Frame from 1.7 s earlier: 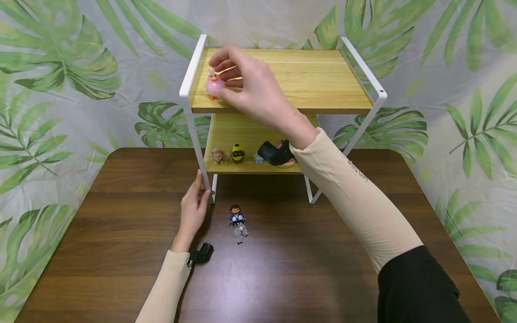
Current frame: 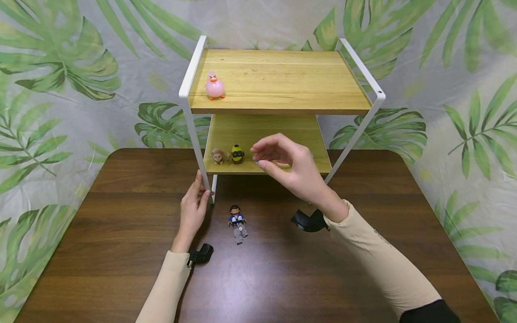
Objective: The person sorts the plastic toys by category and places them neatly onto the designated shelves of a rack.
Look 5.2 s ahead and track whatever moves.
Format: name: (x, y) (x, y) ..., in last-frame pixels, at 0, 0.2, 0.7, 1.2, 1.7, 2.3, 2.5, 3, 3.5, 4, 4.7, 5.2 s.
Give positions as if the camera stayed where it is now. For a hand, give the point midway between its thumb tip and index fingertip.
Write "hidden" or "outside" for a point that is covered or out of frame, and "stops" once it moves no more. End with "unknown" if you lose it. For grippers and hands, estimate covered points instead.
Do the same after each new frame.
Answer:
blue and black toy figure: (236, 217) (236, 217) (236, 217) (236, 217) (236, 217) (236, 217) (236, 217) (235, 217) (236, 218) (238, 215) (242, 212) (244, 207)
right hand: (260, 157) (260, 166) (256, 183) (251, 200) (249, 210) (245, 217) (242, 215) (239, 213) (239, 213) (240, 211) (245, 208) (248, 204)

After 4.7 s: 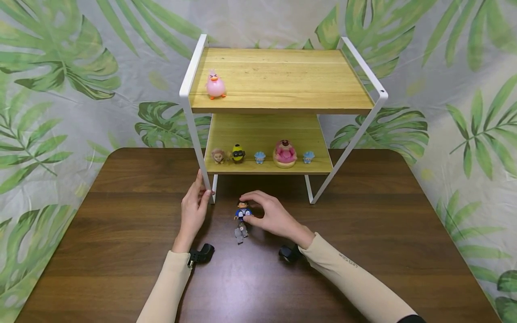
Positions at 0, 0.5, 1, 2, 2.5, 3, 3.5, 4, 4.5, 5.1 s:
blue and black toy figure: (242, 212) (245, 207) (250, 201) (258, 179) (261, 167) (261, 158) (262, 146) (262, 136) (261, 123) (256, 103)
right hand: (246, 208) (248, 204) (253, 198) (263, 176) (265, 165) (264, 157) (264, 145) (265, 135) (265, 122) (259, 101)

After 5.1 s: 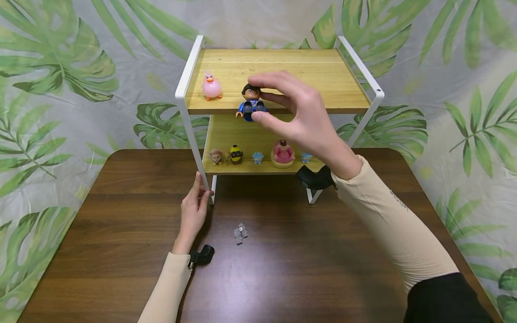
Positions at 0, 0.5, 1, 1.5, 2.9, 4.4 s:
blue and black toy figure: (251, 104) (247, 91) (243, 84) stops
right hand: (255, 101) (251, 87) (245, 79) (244, 77) (256, 73) (284, 125)

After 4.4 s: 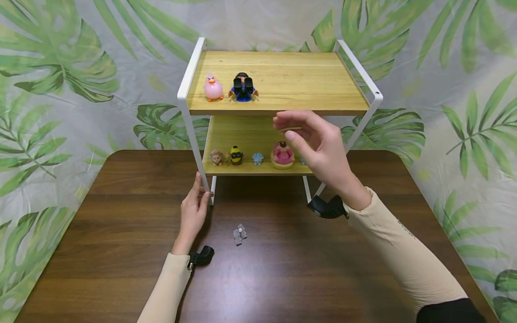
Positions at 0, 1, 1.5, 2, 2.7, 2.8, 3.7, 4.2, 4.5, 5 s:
small gray toy donkey: (242, 231) (242, 231) (242, 231) (242, 231) (242, 231) (242, 231) (242, 230) (242, 229) (244, 227) (250, 221)
right hand: (285, 127) (275, 171) (269, 188) (259, 205) (249, 224) (248, 225) (242, 227) (243, 229) (246, 227) (251, 221)

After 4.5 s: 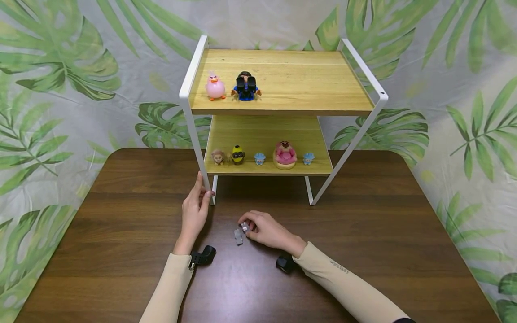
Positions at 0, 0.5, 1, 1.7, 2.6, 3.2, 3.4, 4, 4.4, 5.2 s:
small gray toy donkey: (246, 227) (252, 221) (257, 214) (265, 203) (275, 185) (280, 173) (282, 168) (288, 156) (293, 145) (299, 119)
right hand: (247, 227) (252, 220) (257, 213) (264, 202) (274, 186) (281, 176) (283, 172) (290, 158) (296, 147) (301, 120)

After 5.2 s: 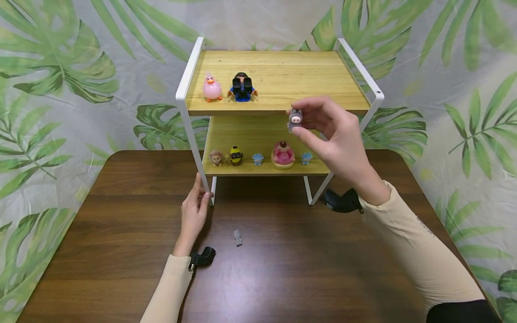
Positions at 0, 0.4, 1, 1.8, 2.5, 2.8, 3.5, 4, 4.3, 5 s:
small gray toy donkey: (295, 119) (295, 108) (293, 88) (288, 84) stops
right hand: (297, 120) (297, 108) (293, 89) (288, 83) (287, 86) (292, 84) (308, 90) (306, 109) (303, 122) (286, 155)

